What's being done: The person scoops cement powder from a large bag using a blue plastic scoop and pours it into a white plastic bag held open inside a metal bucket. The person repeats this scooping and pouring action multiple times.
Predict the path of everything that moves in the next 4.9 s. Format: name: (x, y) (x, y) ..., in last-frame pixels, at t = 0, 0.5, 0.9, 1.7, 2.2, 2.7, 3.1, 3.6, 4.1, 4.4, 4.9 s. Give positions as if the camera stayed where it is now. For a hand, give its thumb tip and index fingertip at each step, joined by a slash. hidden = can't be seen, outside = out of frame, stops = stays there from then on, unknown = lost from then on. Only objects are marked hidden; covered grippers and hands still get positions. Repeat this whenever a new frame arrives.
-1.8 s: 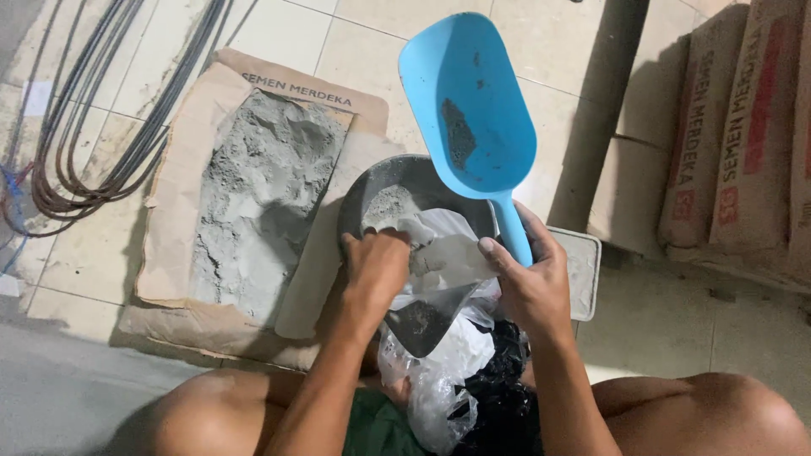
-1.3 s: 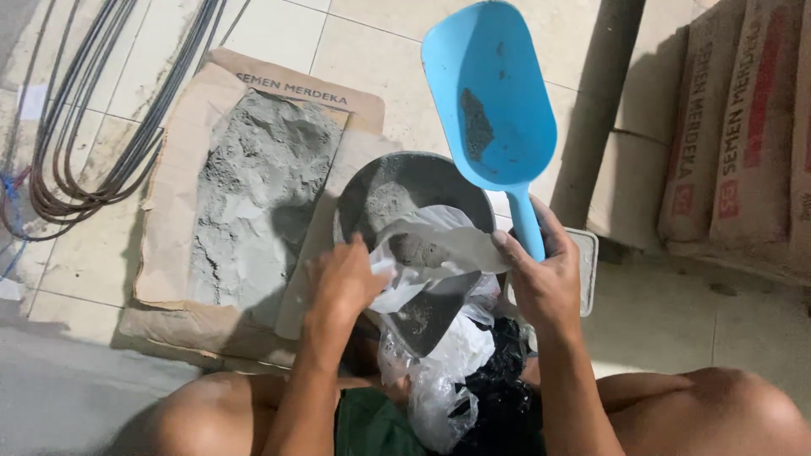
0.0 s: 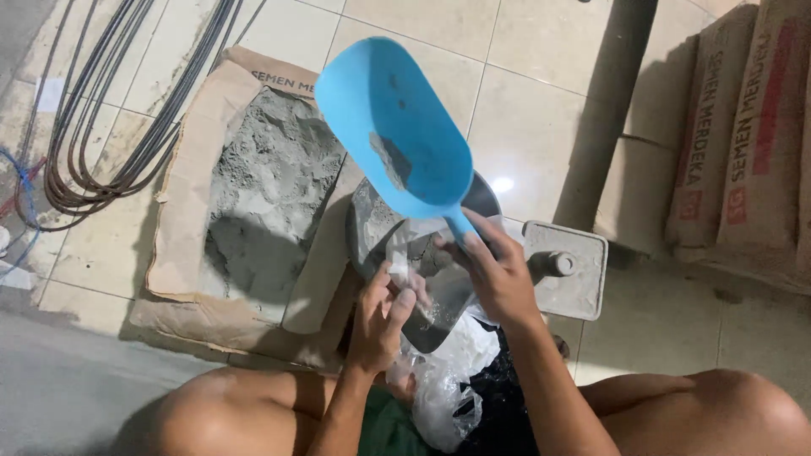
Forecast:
blue plastic scoop: (400, 137) (388, 95) (342, 85) (297, 139) (297, 153) (332, 120) (466, 183) (525, 233) (528, 232) (511, 228) (441, 125)
white plastic bag with cement: (418, 257) (430, 247) (433, 252) (419, 254) (404, 254) (427, 249) (421, 251) (438, 252) (431, 247) (421, 244) (424, 247)
left hand: (411, 291)/(420, 292) (410, 291)/(416, 276) (372, 281)/(374, 275) (408, 288)/(398, 287) (392, 276)/(387, 287) (390, 267)/(389, 279) (377, 261)/(388, 270) (425, 234)/(433, 181) (425, 181)/(453, 148) (377, 254)/(368, 249) (396, 253)/(399, 261)
right hand: (466, 233)/(454, 207) (461, 195)/(448, 163) (431, 124)/(409, 125) (332, 144)/(340, 151) (326, 152)/(333, 163) (397, 133)/(388, 150) (527, 255)/(510, 246) (602, 320)/(582, 297) (602, 322)/(580, 295) (587, 327)/(568, 296) (473, 224)/(468, 198)

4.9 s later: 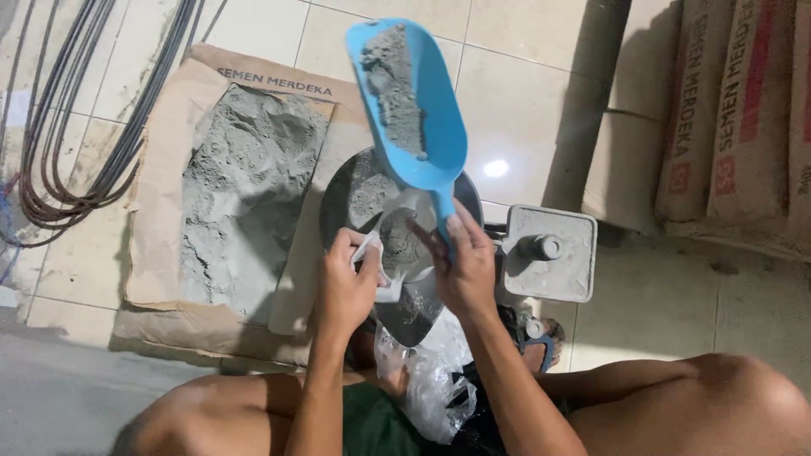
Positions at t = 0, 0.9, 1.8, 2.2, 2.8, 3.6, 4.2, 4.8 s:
blue plastic scoop: (412, 117) (454, 174) (491, 240) (499, 243) (496, 244) (481, 237) stops
left hand: (375, 252)/(379, 260) (384, 190)/(384, 203) (372, 259)/(362, 266) (381, 251)/(350, 212) (393, 195)/(382, 206) (384, 201)/(377, 207) (392, 195)/(380, 207) (390, 196)/(377, 206)
right hand: (452, 218)/(445, 191) (516, 267)/(509, 236) (569, 324)/(570, 281) (591, 320)/(581, 278) (580, 324)/(579, 277) (564, 317)/(559, 272) (564, 323)/(558, 273) (558, 325)/(550, 276)

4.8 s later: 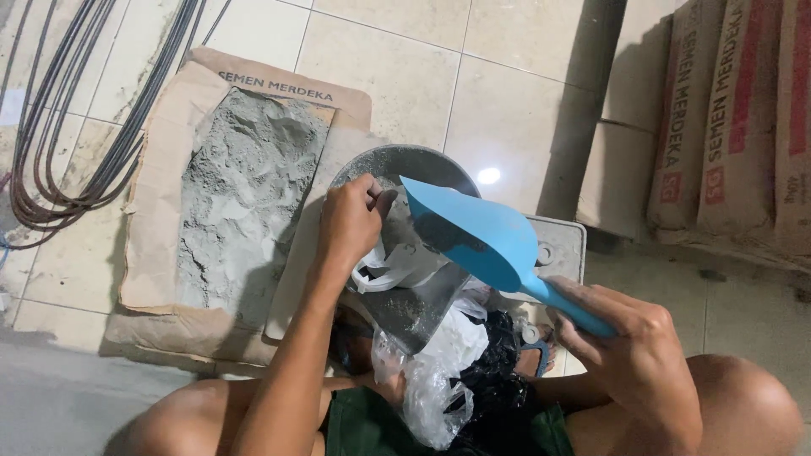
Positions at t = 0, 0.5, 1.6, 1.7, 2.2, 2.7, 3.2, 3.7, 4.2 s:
blue plastic scoop: (484, 239) (479, 238) (496, 111) (490, 109) (511, 61) (475, 98) (479, 105) (504, 76) (424, 106)
white plastic bag with cement: (398, 247) (396, 248) (415, 239) (418, 239) (429, 219) (418, 235) (412, 225) (409, 230) (394, 226)
left hand: (389, 198)/(375, 207) (386, 198)/(375, 207) (363, 254)/(376, 261) (366, 247)/(376, 260) (368, 226)/(386, 254) (406, 243)/(359, 206) (370, 197)/(361, 200) (375, 262)/(366, 245) (363, 242)/(361, 236)
right hand: (557, 329)/(548, 280) (556, 330)/(547, 282) (469, 200)/(494, 168) (475, 195)/(489, 167) (490, 157)/(507, 146) (458, 187)/(472, 154) (458, 193)/(476, 161) (489, 177)/(495, 149) (433, 198)/(438, 168)

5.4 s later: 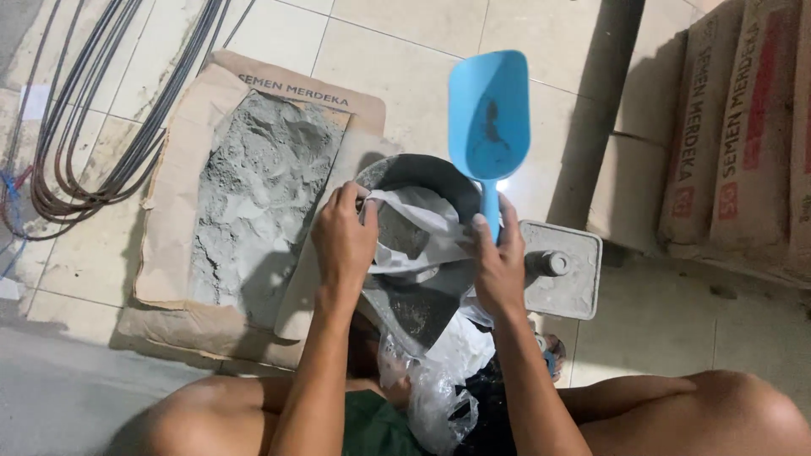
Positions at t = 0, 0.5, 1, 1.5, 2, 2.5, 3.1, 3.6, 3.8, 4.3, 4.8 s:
blue plastic scoop: (489, 127) (405, 92) (410, 77) (318, 97) (274, 152) (274, 159) (278, 131) (427, 160) (449, 197) (475, 241) (473, 247)
white plastic bag with cement: (412, 232) (400, 236) (405, 232) (408, 235) (382, 241) (386, 235) (403, 235) (399, 239) (394, 240) (385, 243) (383, 244)
left hand: (369, 205)/(364, 198) (369, 268)/(359, 238) (371, 246)/(368, 243) (378, 275)/(363, 270) (382, 266)/(367, 291) (379, 261)/(369, 289) (372, 258)/(364, 267) (364, 255)/(362, 265) (363, 255)/(364, 257) (368, 260)/(362, 244) (369, 264)/(363, 247)
right hand: (479, 220)/(490, 192) (421, 186)/(429, 158) (446, 175)/(446, 147) (394, 152)/(382, 138) (309, 164)/(314, 161) (300, 156)/(302, 173) (353, 134)/(347, 154) (505, 226)/(491, 228) (523, 268)/(502, 253) (553, 312)/(549, 285) (551, 321)/(545, 281)

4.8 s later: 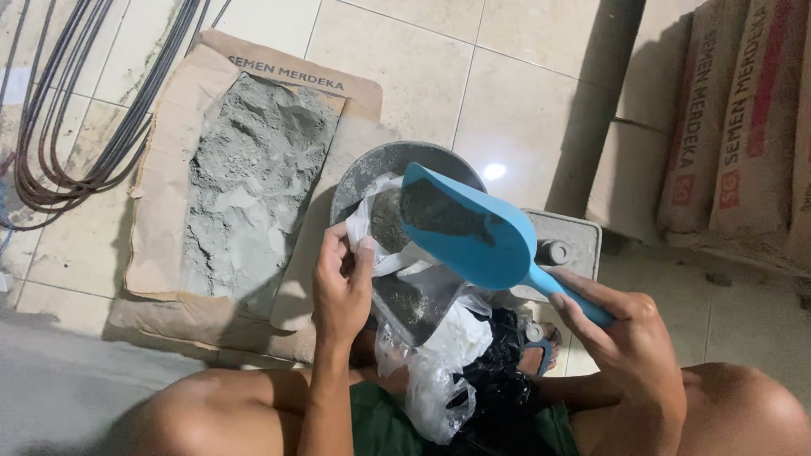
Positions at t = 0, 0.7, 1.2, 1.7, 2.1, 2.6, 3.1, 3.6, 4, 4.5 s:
blue plastic scoop: (476, 232) (478, 238) (475, 235) (476, 232) (474, 234) (468, 230) (463, 227) (468, 227) (466, 232) (485, 131)
white plastic bag with cement: (384, 228) (382, 228) (382, 229) (385, 230) (379, 226) (385, 227) (381, 227) (399, 237) (400, 229) (412, 226)
left hand: (369, 248)/(363, 231) (370, 247)/(366, 233) (373, 218)/(316, 201) (369, 220)/(348, 196) (366, 193)/(376, 190) (342, 185)/(329, 183) (446, 273)/(425, 266) (485, 281)/(483, 258) (368, 237)/(336, 212) (369, 234)/(363, 233)
right hand: (554, 307)/(549, 267) (565, 321)/(559, 276) (562, 320)/(553, 276) (563, 322)/(549, 271) (550, 322)/(547, 271) (540, 327)/(534, 282) (539, 320)/(534, 277) (556, 322)/(539, 271) (554, 322)/(539, 276) (483, 260)/(510, 219)

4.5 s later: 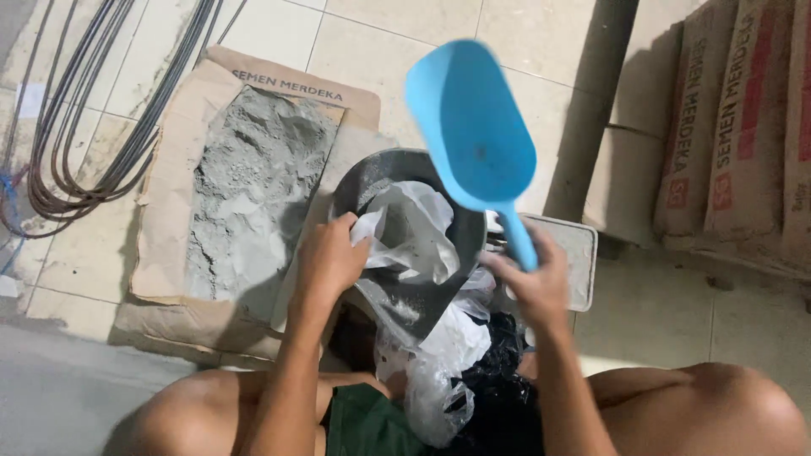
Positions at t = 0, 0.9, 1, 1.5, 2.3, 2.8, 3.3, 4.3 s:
blue plastic scoop: (475, 136) (538, 50) (532, 41) (499, 53) (446, 121) (437, 100) (400, 45) (410, 92)
left hand: (365, 239)/(360, 238) (375, 241)/(375, 251) (373, 239)/(372, 253) (372, 229)/(363, 226) (360, 217)/(361, 231) (382, 223)/(357, 204) (372, 248)/(348, 211) (367, 271)/(343, 228)
right hand: (476, 262)/(503, 221) (475, 170)/(517, 124) (478, 163)/(516, 113) (473, 171)/(501, 124) (436, 220)/(450, 187) (444, 207)/(447, 171) (417, 146)/(424, 114) (428, 196)/(433, 165)

